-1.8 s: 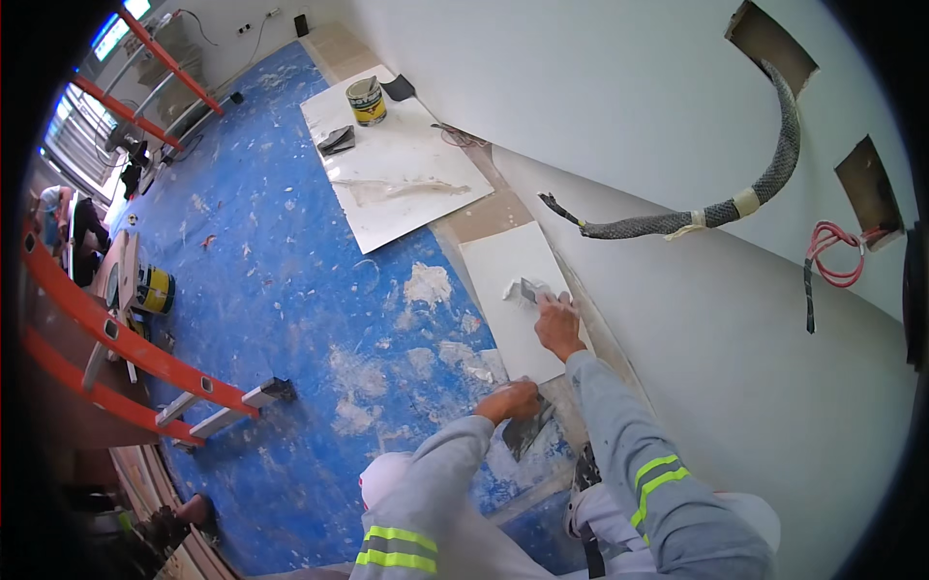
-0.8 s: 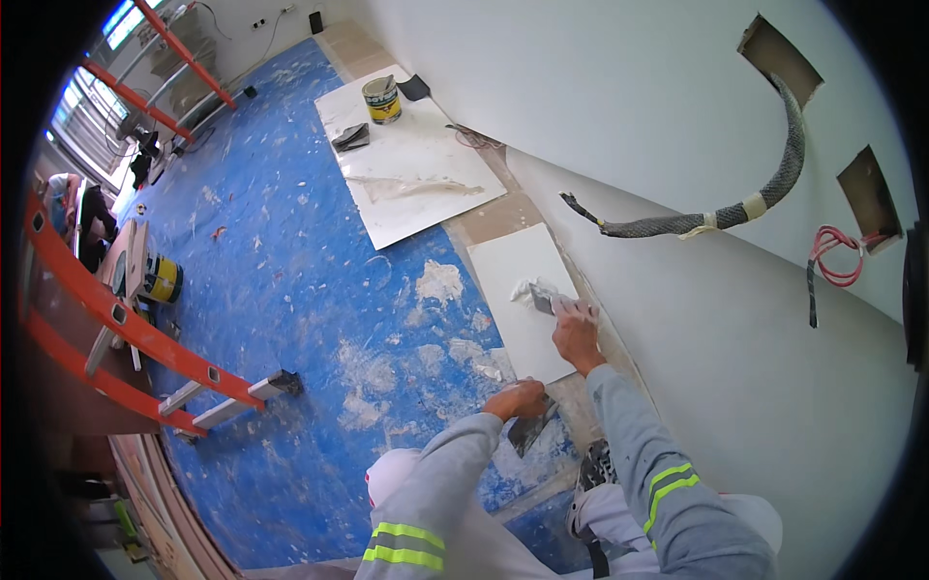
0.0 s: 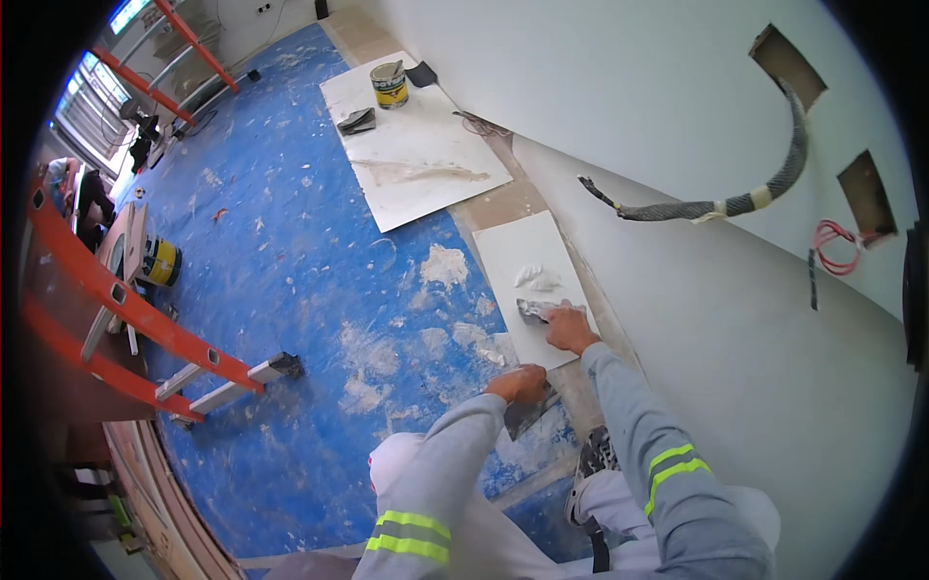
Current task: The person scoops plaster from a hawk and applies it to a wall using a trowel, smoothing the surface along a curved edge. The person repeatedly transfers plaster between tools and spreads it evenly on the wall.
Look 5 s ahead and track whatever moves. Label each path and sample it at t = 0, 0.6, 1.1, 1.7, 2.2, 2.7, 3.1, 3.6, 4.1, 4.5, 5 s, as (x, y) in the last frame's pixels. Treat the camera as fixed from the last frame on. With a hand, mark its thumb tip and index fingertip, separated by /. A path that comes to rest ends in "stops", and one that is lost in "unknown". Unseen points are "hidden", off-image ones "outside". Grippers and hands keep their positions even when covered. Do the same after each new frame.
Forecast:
flat metal plaster scraper: (539, 310) (592, 291) (651, 351) (739, 436) (789, 421) (680, 405) (712, 455) (794, 471) hidden hidden (875, 447)
plaster-smeared flat metal scraper: (528, 412) (483, 309) (580, 410) (705, 385) (658, 414) (689, 456) (658, 476) (596, 161) (844, 421) (831, 401) (818, 424)
left hand: (533, 393)/(533, 391) (434, 306)/(445, 294) (536, 383)/(560, 325) (677, 415)/(681, 368) (638, 415)/(651, 383) (680, 467)/(696, 399) (664, 459)/(687, 414) (523, 176)/(542, 126) (834, 462)/(843, 406) (809, 446)/(828, 387) (785, 446)/(833, 422)
right hand: (549, 334)/(542, 321) (600, 314)/(593, 280) (664, 394)/(634, 356) (755, 441)/(755, 409) (762, 454)/(781, 427) (672, 437)/(673, 414) (731, 443)/(711, 445) (796, 495)/(774, 462) unknown

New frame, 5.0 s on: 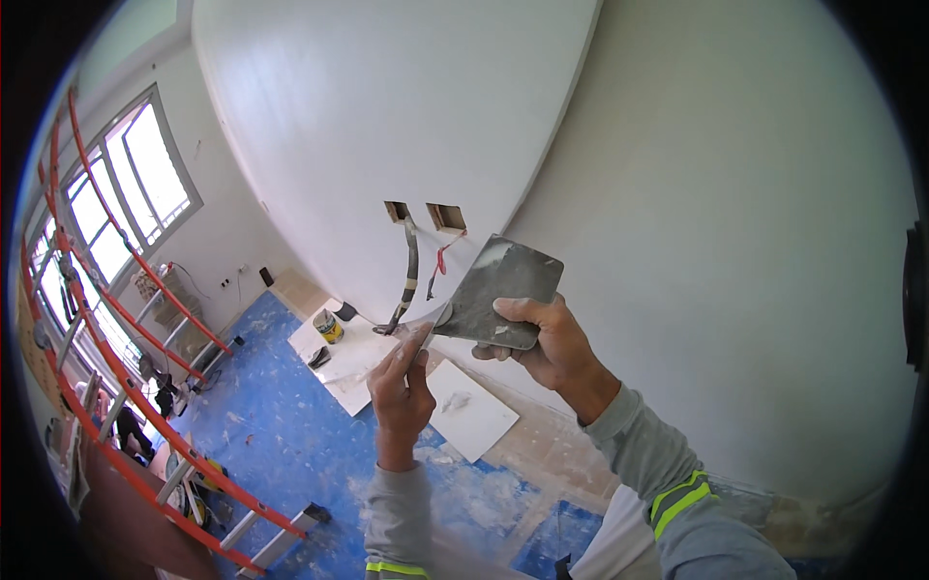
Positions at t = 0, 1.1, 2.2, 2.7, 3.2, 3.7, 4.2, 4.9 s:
flat metal plaster scraper: (501, 293) hidden hidden outside outside outside outside (634, 12)
plaster-smeared flat metal scraper: (428, 333) (458, 391) (463, 393) (461, 393) (459, 395) stops
left hand: (421, 354)/(422, 326) (440, 391)/(441, 389) (440, 397)/(440, 382) (441, 397)/(444, 384) (436, 396)/(443, 383) (432, 395)/(437, 383) stops
right hand: (504, 297)/(491, 295) outside outside outside outside outside (644, 17)/outside (626, 46)/(626, 1)

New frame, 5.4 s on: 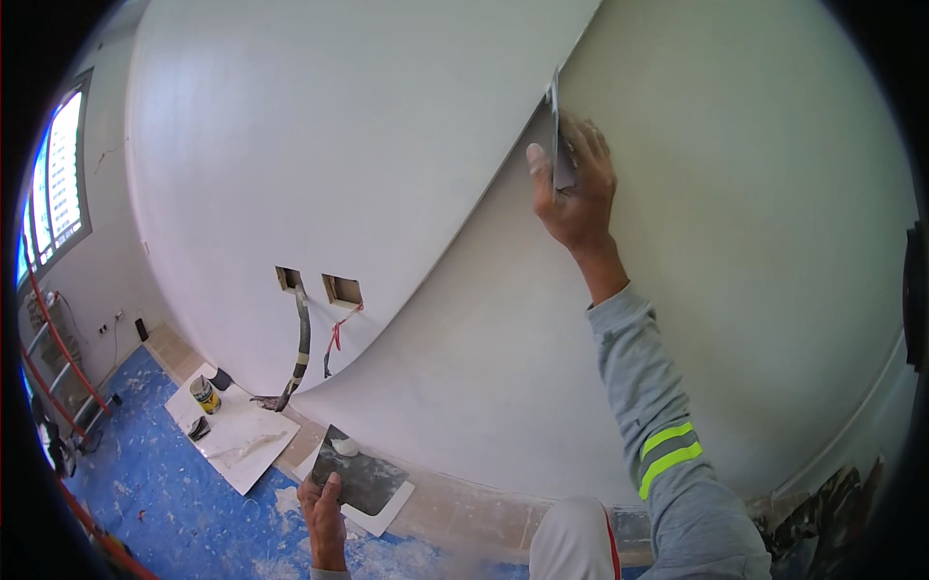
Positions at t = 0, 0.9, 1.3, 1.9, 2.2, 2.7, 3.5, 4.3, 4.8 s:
flat metal plaster scraper: (560, 133) (535, 172) (525, 186) (506, 205) (500, 217) (487, 234) (464, 391) (449, 416) (435, 457)
plaster-smeared flat metal scraper: (357, 471) (355, 475) (359, 476) (356, 479) (358, 479) (356, 479) (405, 479) (369, 468) (396, 472)
left hand: (333, 475)/(336, 466) (323, 473)/(329, 458) (325, 473)/(332, 458) (325, 473)/(331, 459) (325, 475)/(330, 459) (324, 475)/(329, 460) (368, 477)/(374, 463) (338, 472)/(333, 449) (388, 503)/(398, 467)
right hand: (537, 148)/(553, 111) (517, 178)/(537, 134) (506, 193)/(529, 147) (492, 213)/(519, 163) (482, 233)/(511, 175) (477, 234)/(501, 191) (461, 408)/(451, 392) (455, 429)/(443, 412) (440, 459)/(422, 445)

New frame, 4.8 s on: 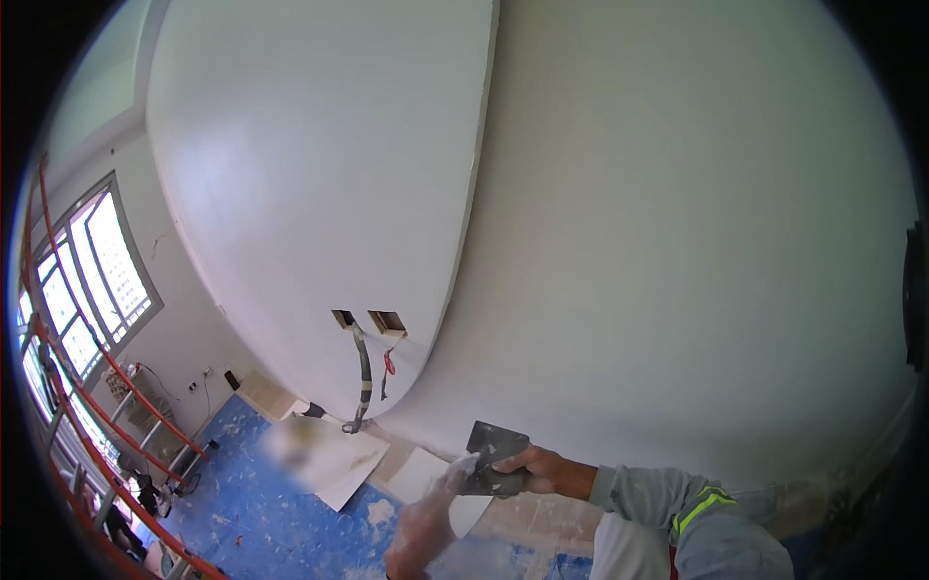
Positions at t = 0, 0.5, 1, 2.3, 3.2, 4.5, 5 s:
flat metal plaster scraper: (493, 460) (485, 452) (500, 431) (566, 79) (543, 38) (535, 85) (529, 120)
plaster-smeared flat metal scraper: (454, 477) (472, 484) (417, 467) (424, 477) stops
left hand: (448, 506)/(455, 472) (439, 487)/(440, 466) (405, 484)/(398, 469) (394, 479)/(395, 463) stops
right hand: (497, 461)/(482, 449) (503, 476)/(476, 450) (505, 436)/(491, 430) (554, 116)/(542, 90) (533, 70)/(520, 58) (526, 129)/(514, 98) (511, 155)/(508, 109)

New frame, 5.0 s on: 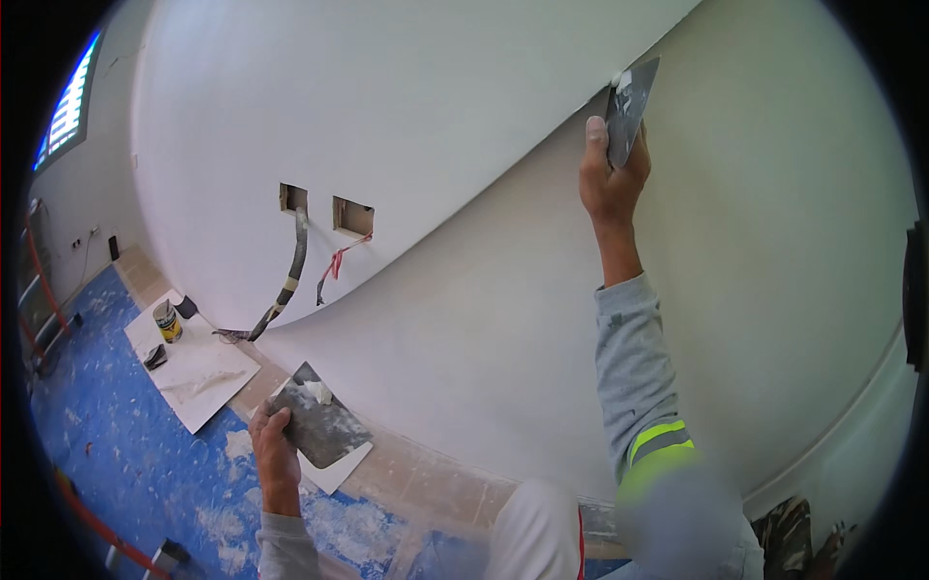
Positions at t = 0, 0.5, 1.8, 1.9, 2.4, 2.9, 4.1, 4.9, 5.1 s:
flat metal plaster scraper: (630, 109) (611, 128) (558, 175) (554, 180) (527, 198) (511, 212) (443, 398) (434, 411) (434, 429)
plaster-smeared flat metal scraper: (318, 416) (319, 417) (319, 417) (324, 419) (330, 420) (331, 421) (394, 421) (384, 432) (388, 422)
left hand: (283, 411)/(285, 387) (284, 411)/(287, 388) (283, 410)/(287, 389) (285, 412)/(291, 392) (289, 415)/(297, 398) (290, 416)/(295, 393) (361, 421)/(367, 406) (367, 431)/(375, 416) (350, 412)/(347, 388)
right hand: (598, 123)/(615, 90) (572, 135)/(603, 101) (526, 178)/(561, 138) (520, 184)/(556, 143) (503, 197)/(541, 157) (486, 212)/(525, 171) (433, 410)/(423, 381) (447, 437)/(430, 407) (443, 439)/(422, 413)

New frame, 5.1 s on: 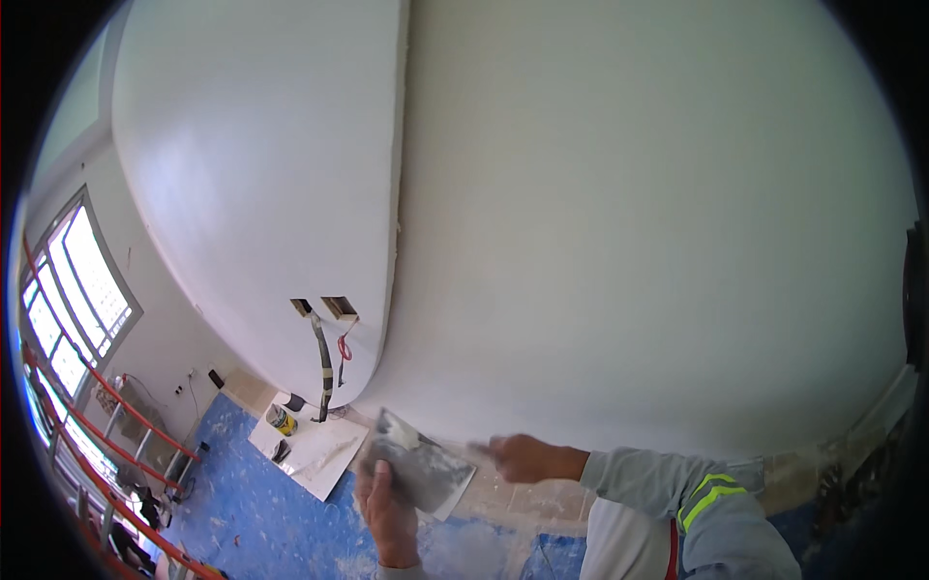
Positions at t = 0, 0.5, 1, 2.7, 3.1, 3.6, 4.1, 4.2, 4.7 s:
flat metal plaster scraper: (486, 451) (471, 440) (484, 442) (547, 149) (494, 34) (453, 17) (446, 18) (448, 16) (461, 49)
plaster-smeared flat metal scraper: (417, 463) (411, 495) (440, 472) (499, 423) (494, 437) stops
left hand: (377, 463)/(377, 444) (417, 497)/(419, 465) (410, 471)/(414, 454) (474, 417)/(487, 407) (470, 427)/(479, 420) stops
right hand: (497, 457)/(471, 439) (473, 453)/(458, 437) (504, 471)/(472, 453) (527, 186)/(521, 182) (470, 57)/(476, 57) (430, 44)/(439, 34) (423, 44)/(437, 46) (426, 45)/(438, 47) (440, 86)/(438, 58)

